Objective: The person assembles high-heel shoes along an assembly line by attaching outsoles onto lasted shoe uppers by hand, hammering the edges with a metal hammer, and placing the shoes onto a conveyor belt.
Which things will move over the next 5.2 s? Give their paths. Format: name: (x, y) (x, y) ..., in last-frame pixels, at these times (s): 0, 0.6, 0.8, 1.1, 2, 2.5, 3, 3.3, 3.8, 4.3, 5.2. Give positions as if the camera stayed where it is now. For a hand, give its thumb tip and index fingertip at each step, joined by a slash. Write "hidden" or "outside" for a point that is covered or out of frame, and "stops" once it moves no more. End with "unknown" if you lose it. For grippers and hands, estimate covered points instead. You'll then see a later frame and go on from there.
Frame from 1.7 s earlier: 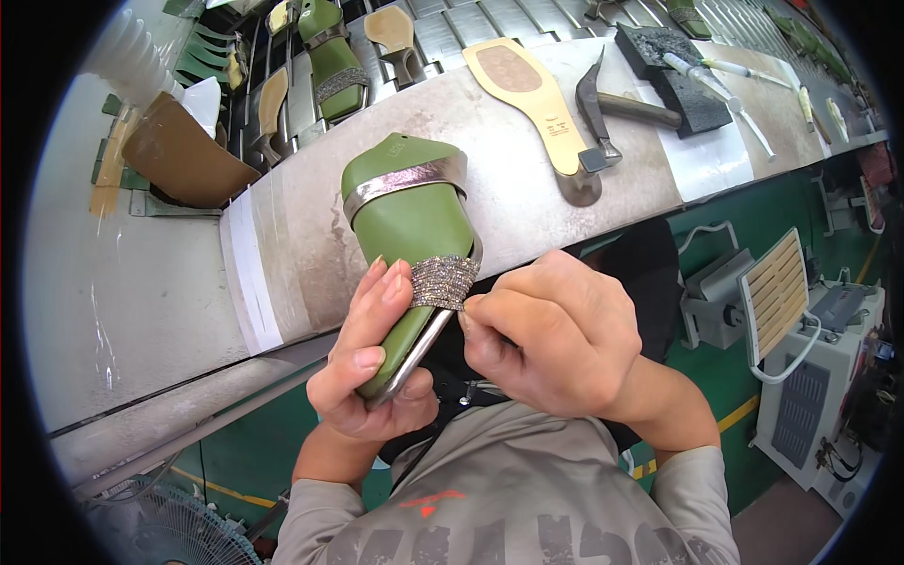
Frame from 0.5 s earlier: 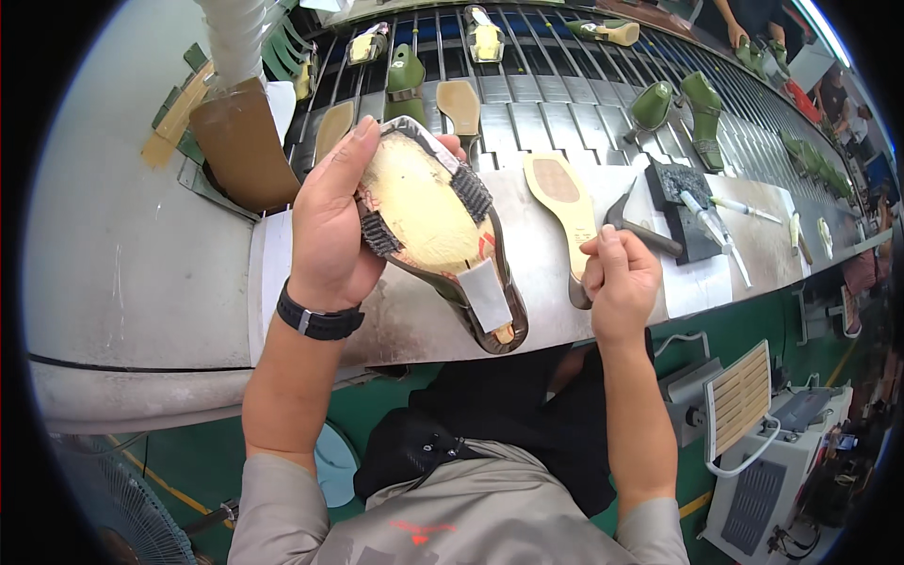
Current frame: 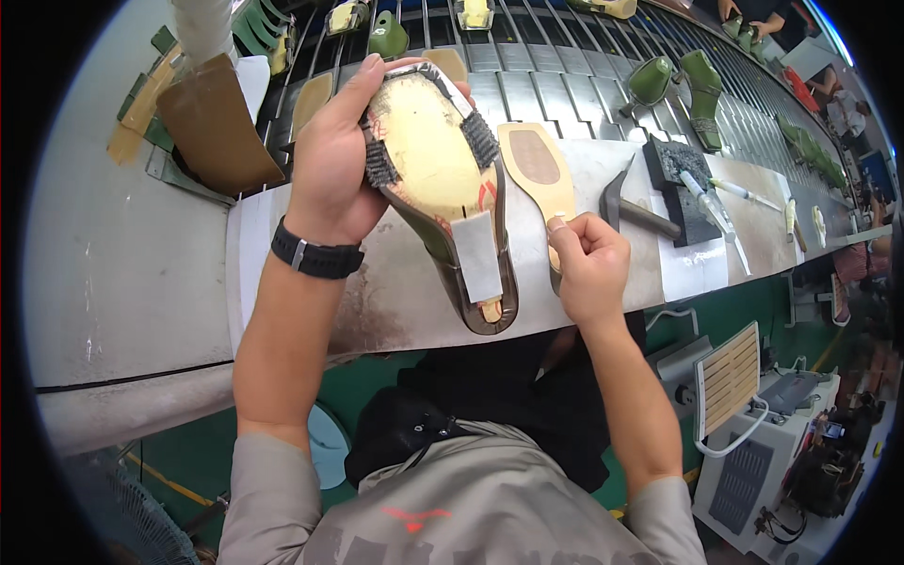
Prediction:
sandal upper on green last: (441, 191) (446, 195) (461, 214) (476, 259) (466, 285) (516, 290) (435, 275) (488, 272) (516, 274) (499, 296) (439, 295)
tan outsole with metallic heel: (547, 191) (567, 322) (571, 353) (574, 362) (540, 354) (530, 370) (509, 374) (576, 260) (611, 253) (451, 339) (392, 335)
left hand: (374, 56)/(435, 58) (385, 71)/(426, 60) (420, 95)/(468, 66) (505, 211)/(532, 133) (514, 425)/(566, 246) (452, 307)/(553, 270) (514, 247)/(514, 266) (456, 88)/(549, 103) (567, 159)/(593, 101) (343, 197)/(438, 211) (387, 256)/(352, 220)
right hand: (552, 212)/(557, 236) (604, 386)/(595, 361) (573, 372)/(563, 358) (563, 398)/(531, 379) (547, 384)/(504, 381) (524, 397)/(496, 405) (489, 404)/(483, 402) (611, 262)/(551, 258) (643, 254)/(584, 242) (490, 396)/(477, 370) (451, 384)/(483, 383)

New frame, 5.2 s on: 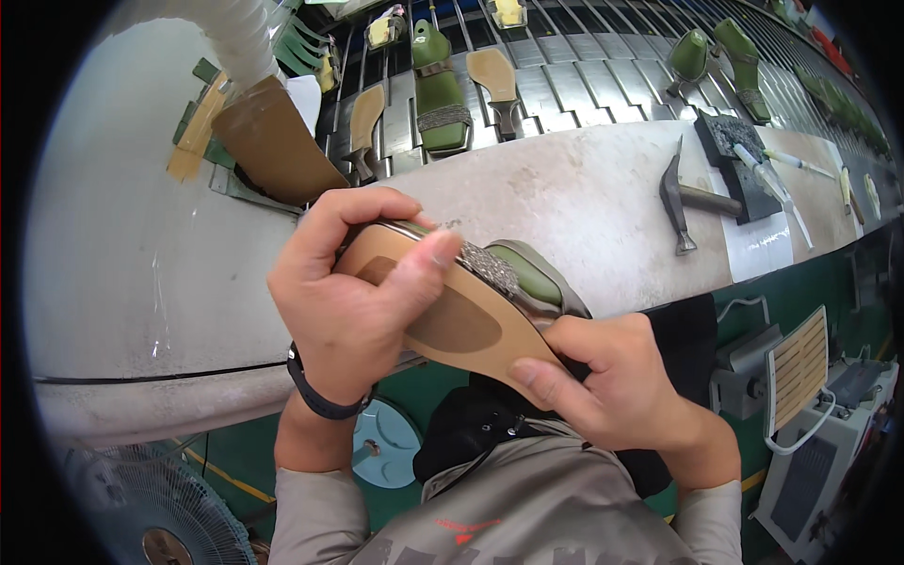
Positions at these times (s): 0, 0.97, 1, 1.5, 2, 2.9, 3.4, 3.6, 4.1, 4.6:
sandal upper on green last: (501, 275) (538, 256) (544, 242) (523, 287) (499, 254) (509, 260) (533, 261) (540, 262) (548, 269) (551, 269)
tan outsole with metallic heel: (459, 322) (546, 294) (600, 289) (558, 286) (526, 286) (541, 268) (569, 261) (575, 260) (581, 263) (585, 267)
left hand: (447, 240)/(411, 208) (593, 291)/(545, 154) (518, 202)/(542, 114) (457, 145)/(533, 177) (438, 161)/(550, 200) (538, 141)/(552, 158) (556, 132)/(561, 145) (561, 130)/(564, 143) (563, 136)/(568, 136) (567, 133)/(568, 135)
right hand: (516, 365)/(550, 364) (534, 321)/(562, 169) (568, 300)/(590, 160) (625, 367)/(628, 328) (541, 278)/(529, 241) (538, 194)/(540, 164) (542, 195)/(561, 210) (539, 203)/(569, 213) (557, 214)/(592, 234) (554, 211)/(594, 233)

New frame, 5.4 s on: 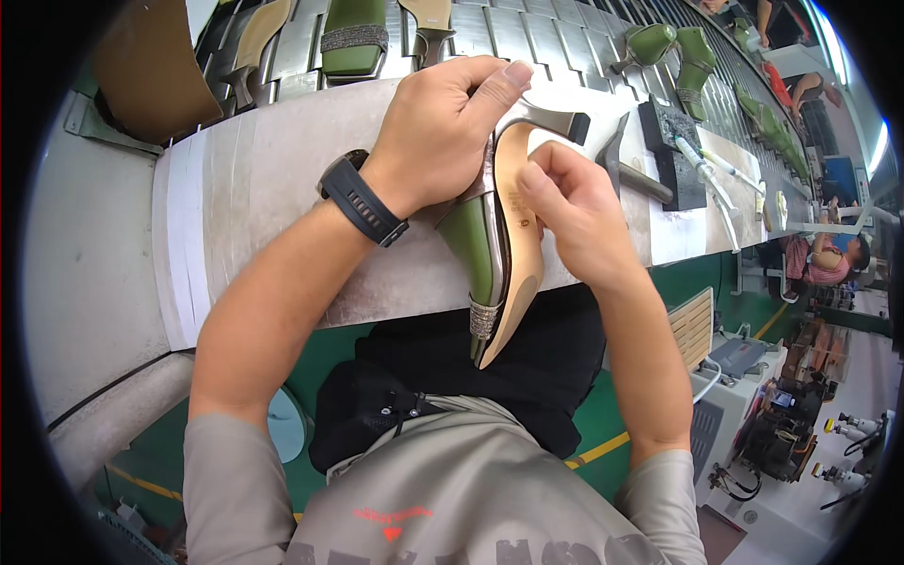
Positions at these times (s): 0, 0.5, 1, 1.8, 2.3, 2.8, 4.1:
sandal upper on green last: (477, 226) (469, 211) (484, 222) (480, 228) (485, 228) (497, 223) (536, 187)
tan outsole with metallic heel: (520, 226) (517, 226) (471, 283) (468, 296) (472, 292) (494, 277) (565, 194)
metal hammer: (629, 169) (629, 169) (629, 169) (629, 169) (629, 169) (629, 169) (639, 287)
left hand: (524, 66)/(518, 87) (493, 100)/(457, 69) (456, 317)/(433, 219) (456, 285)/(438, 194) (451, 279)/(450, 179) (457, 269)/(453, 166) (538, 242)/(553, 124)
right hand: (506, 170)/(525, 188) (491, 170)/(507, 152) (491, 274)/(498, 194) (504, 277)/(531, 273) (495, 279)/(533, 259) (528, 264)/(534, 200) (614, 247)/(640, 216)

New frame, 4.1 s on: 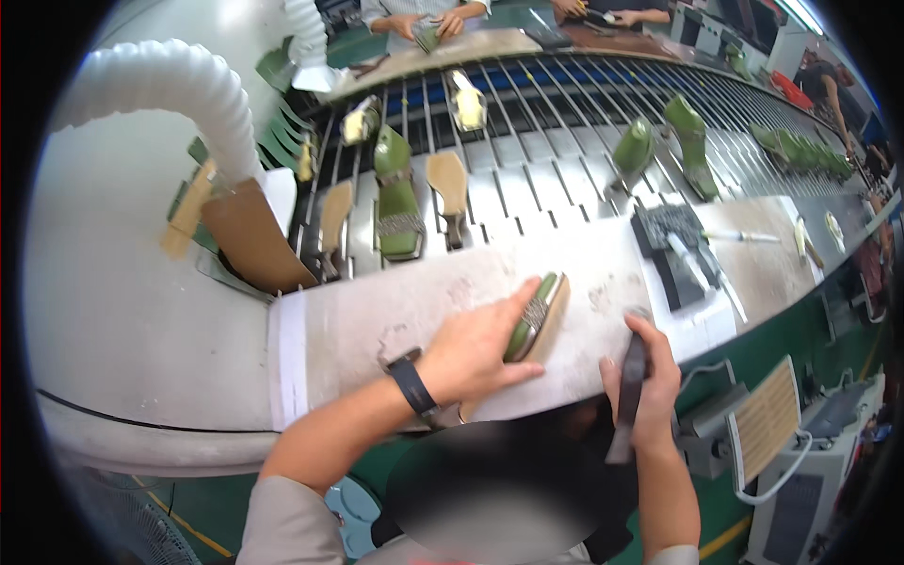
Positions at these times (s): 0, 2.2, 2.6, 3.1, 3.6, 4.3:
sandal upper on green last: (525, 325) (505, 343) (505, 344) (524, 336) (486, 326) (451, 390)
tan outsole with metallic heel: (551, 325) (509, 371) (505, 371) (536, 348) (515, 323) (524, 468)
metal hammer: (630, 388) (525, 436) (525, 427) (621, 295) (622, 331) (649, 434)
left hand: (536, 367)/(531, 273) (514, 353)/(512, 313) (511, 343)/(510, 307) (532, 358)/(529, 294) (523, 356)/(518, 227) (529, 448)/(547, 386)
right hand: (608, 358)/(626, 325) (488, 428)/(499, 389) (484, 426)/(487, 386) (580, 275)/(579, 267) (600, 306)/(591, 301) (599, 473)/(599, 412)

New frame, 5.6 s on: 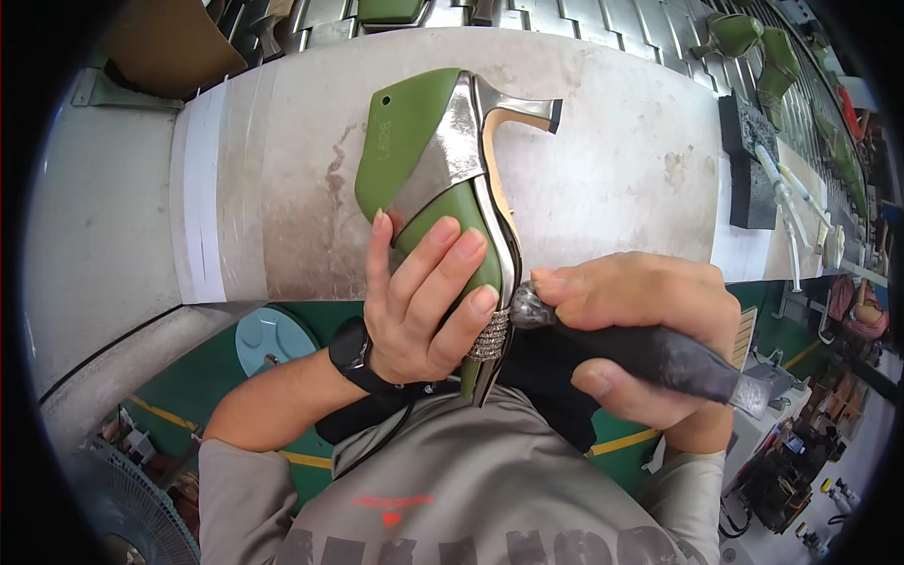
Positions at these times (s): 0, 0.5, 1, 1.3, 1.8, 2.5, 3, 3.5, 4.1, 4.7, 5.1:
sandal upper on green last: (445, 205) (446, 211) (452, 203) (444, 194) (447, 206) (441, 198) (442, 190) (424, 196) (431, 180) (435, 187) (430, 189)
tan outsole with metallic heel: (504, 205) (508, 214) (509, 215) (504, 212) (519, 189) (502, 200) (501, 207) (492, 196) (500, 186) (497, 221) (477, 223)
metal hammer: (643, 353) (592, 448) (605, 403) (642, 317) (617, 184) (644, 190) (641, 301) (619, 341) (649, 214) (613, 134) (591, 160)
left hand: (482, 298)/(492, 280) (499, 309)/(485, 274) (481, 305)/(486, 284) (484, 317)/(492, 298) (508, 358)/(511, 325) (513, 323)/(490, 286) (512, 302)/(475, 257) (477, 267)/(480, 245) (487, 294)/(493, 271) (510, 321)/(480, 287) (500, 307)/(447, 251)
right hand: (574, 361)/(581, 305) (523, 434)/(529, 397) (560, 421)/(575, 360) (599, 323)/(593, 264) (570, 165)/(554, 147) (581, 176)/(564, 186) (606, 287)/(593, 250) (593, 345)/(591, 299) (636, 191)/(611, 166) (543, 100)/(535, 115) (551, 137)/(556, 118)

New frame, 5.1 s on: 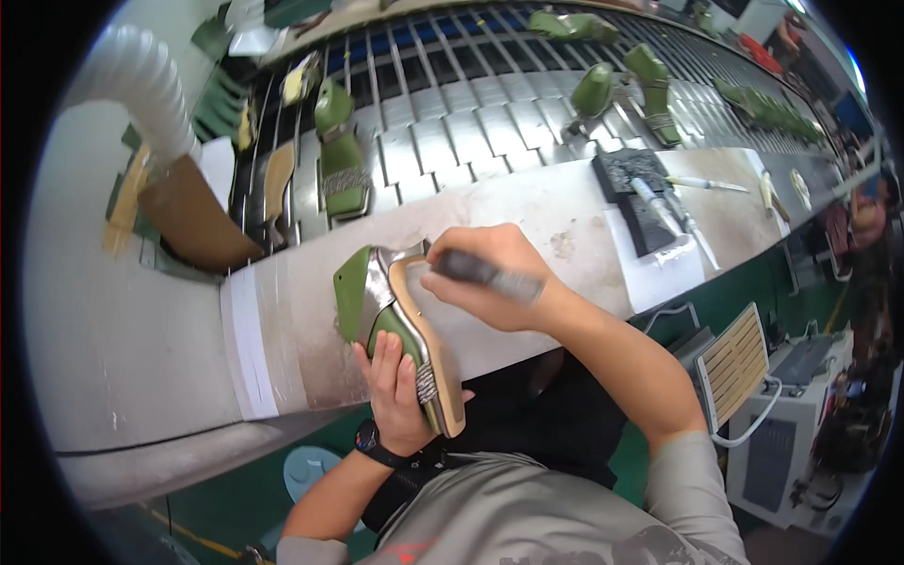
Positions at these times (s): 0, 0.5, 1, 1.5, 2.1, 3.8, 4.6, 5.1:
sandal upper on green last: (388, 322) (346, 275) (477, 110) stops
tan outsole with metallic heel: (428, 336) (319, 310) (459, 166) (485, 155) (479, 154) hidden hidden hidden
metal hammer: (483, 273) (549, 263) stops
tan outsole with metallic heel: (278, 184) (278, 184) (278, 184) (278, 184) (278, 184) (432, 202) (479, 228) (484, 206)
sandal upper on green last: (299, 81) (299, 81) (299, 81) (299, 81) (299, 81) (294, 74) (369, 303) (260, 328)
left hand: (466, 389)/(405, 354) (212, 356)/(251, 295) (435, 333)/(427, 302) (467, 314)/(459, 284) (474, 291)/(468, 265) (312, 87)/(264, 91) (341, 363)/(288, 317) (227, 267)/(215, 241)
right hand: (447, 270)/(448, 257) (482, 348)/(459, 328) (479, 135)/(490, 121) (487, 131)/(521, 110) (499, 168)/(509, 179) (451, 247)/(446, 205) (465, 279)/(475, 237) (448, 241)/(454, 243)

